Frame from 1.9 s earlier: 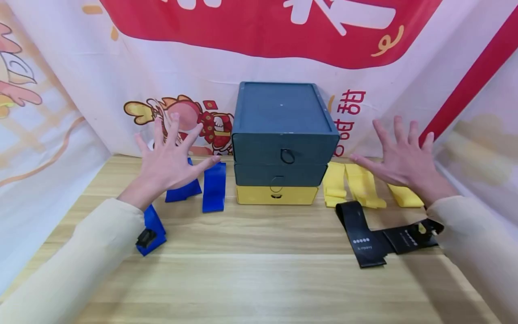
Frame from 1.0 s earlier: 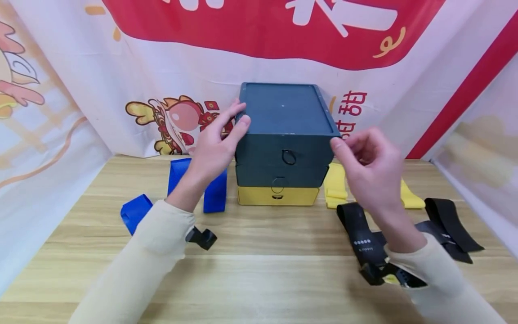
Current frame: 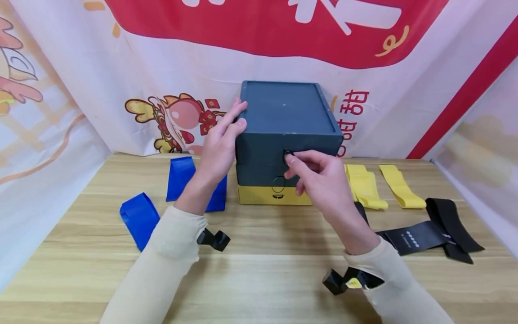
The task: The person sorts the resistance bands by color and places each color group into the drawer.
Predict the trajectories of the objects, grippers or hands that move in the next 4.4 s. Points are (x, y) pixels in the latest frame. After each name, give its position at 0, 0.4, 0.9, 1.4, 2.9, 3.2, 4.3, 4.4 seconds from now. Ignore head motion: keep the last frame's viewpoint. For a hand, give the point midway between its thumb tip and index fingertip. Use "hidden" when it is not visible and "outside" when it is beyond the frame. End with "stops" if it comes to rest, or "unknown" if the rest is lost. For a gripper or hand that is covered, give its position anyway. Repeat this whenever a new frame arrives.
dark teal drawer with loop pull: (289, 149) (289, 149) (289, 148) (289, 149) (289, 153) (290, 155) (293, 162) (294, 162)
right hand: (280, 157) (281, 157) (281, 158) (282, 158) (282, 165) (283, 170) (285, 185) (286, 187)

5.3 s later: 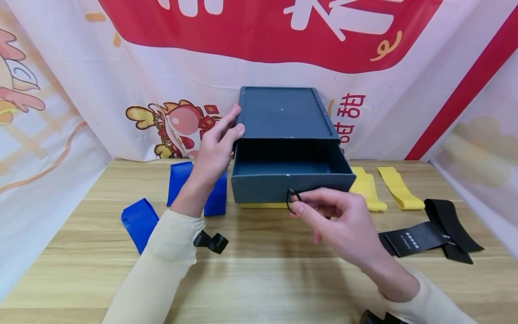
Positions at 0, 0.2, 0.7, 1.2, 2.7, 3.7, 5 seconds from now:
right hand: (287, 203) (287, 205) (287, 209) (290, 209) (363, 175) (354, 148) unknown

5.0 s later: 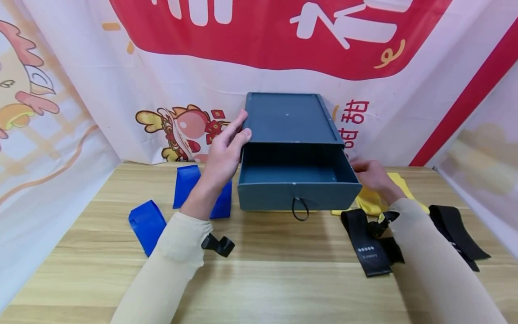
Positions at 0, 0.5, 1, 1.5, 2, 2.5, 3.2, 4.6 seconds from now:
yellow resistance band: (356, 198) (357, 198) (358, 190) (360, 181) (358, 165) (362, 157) (370, 141) (351, 119)

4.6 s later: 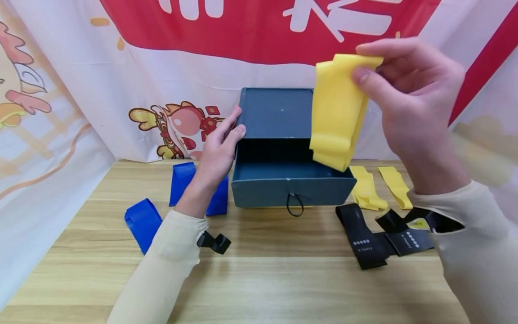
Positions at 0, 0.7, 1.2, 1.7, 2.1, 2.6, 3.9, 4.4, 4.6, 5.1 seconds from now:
yellow resistance band: (338, 112) (319, 145) (315, 157) (315, 164) stops
right hand: (356, 60) (328, 111) (322, 132) (321, 150) (318, 151) (318, 153) (322, 150) (352, 130) (361, 127) (367, 133)

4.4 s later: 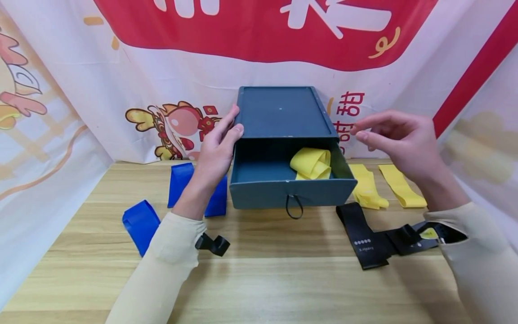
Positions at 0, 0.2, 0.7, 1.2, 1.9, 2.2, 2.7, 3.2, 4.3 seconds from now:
right hand: (352, 128) (361, 125) (367, 131) (359, 146) (356, 161) (355, 163) (355, 169) (355, 170) (364, 154)

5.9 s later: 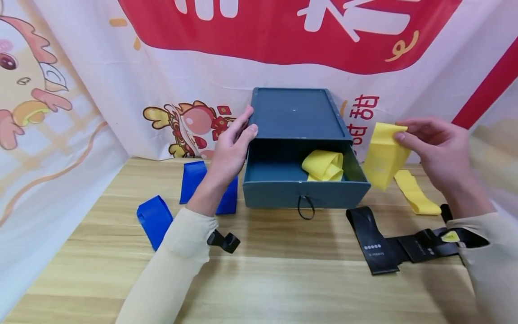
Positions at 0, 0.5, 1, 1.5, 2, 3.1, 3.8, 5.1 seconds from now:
yellow resistance band: (386, 155) (388, 144) (387, 134) (380, 120) (335, 133) (293, 151) (294, 164) (288, 165)
right hand: (391, 127) (396, 113) (394, 97) (382, 79) (333, 88) (292, 125) (300, 146) (302, 146)

